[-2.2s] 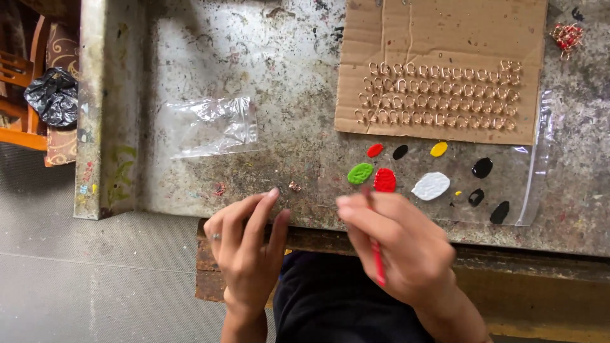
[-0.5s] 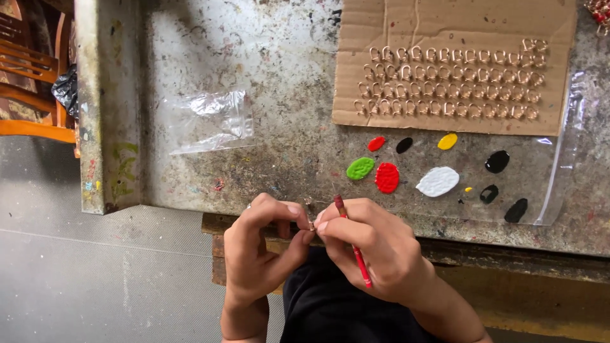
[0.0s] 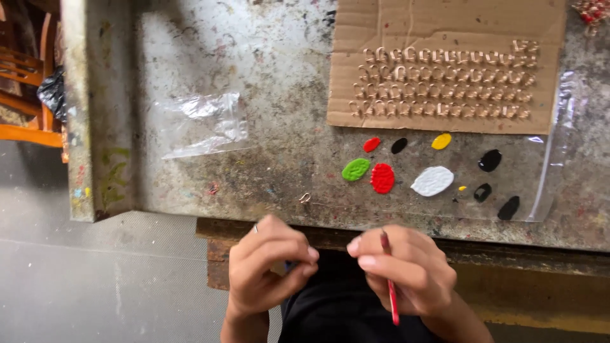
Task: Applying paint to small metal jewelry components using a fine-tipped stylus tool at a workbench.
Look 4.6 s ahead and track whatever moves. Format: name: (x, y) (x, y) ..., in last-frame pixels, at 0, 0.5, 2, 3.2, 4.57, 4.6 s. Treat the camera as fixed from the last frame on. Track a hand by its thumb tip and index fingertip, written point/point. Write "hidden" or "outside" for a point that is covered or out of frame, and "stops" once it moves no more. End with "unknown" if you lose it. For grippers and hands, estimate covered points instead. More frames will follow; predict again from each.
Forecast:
red fine-tipped stylus: (391, 278) (575, 260) (571, 263) (582, 275) (451, 264) (451, 263)
small gold earring component: hidden hidden (370, 267) (375, 243) (387, 240) (387, 240)
left hand: (314, 263)/(312, 255) (379, 265)/(380, 265) (370, 266)/(366, 266) (369, 240)/(369, 241) (374, 238)/(379, 238) (374, 238)/(379, 238)
right hand: (371, 266)/(369, 258) (546, 236)/(562, 247) (553, 240)/(556, 248) (554, 258)/(571, 266) (413, 252)/(420, 255) (413, 252)/(420, 254)

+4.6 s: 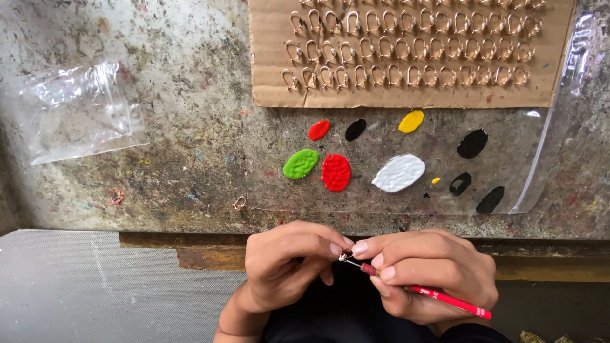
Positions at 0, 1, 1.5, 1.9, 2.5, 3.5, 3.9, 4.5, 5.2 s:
red fine-tipped stylus: (421, 291) (423, 289) (423, 289) (423, 288) (422, 289) (584, 271) (567, 262) (571, 266) (529, 309)
right hand: (376, 274)/(385, 276) (379, 278)/(389, 276) (377, 277)/(389, 277) (378, 278)/(389, 276) (378, 280)/(390, 278) (551, 241)/(570, 250) (535, 233)/(544, 241) (533, 239)/(545, 243) (491, 294)/(499, 288)

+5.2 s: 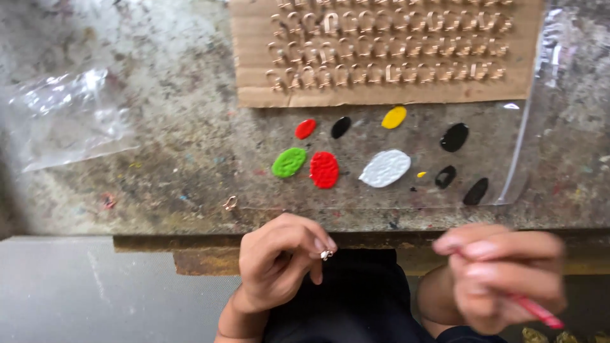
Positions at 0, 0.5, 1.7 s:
red fine-tipped stylus: (510, 293) (399, 292) (394, 286)
right hand: (473, 281)/(482, 275) (354, 280)/(367, 276) (352, 284)/(362, 276)

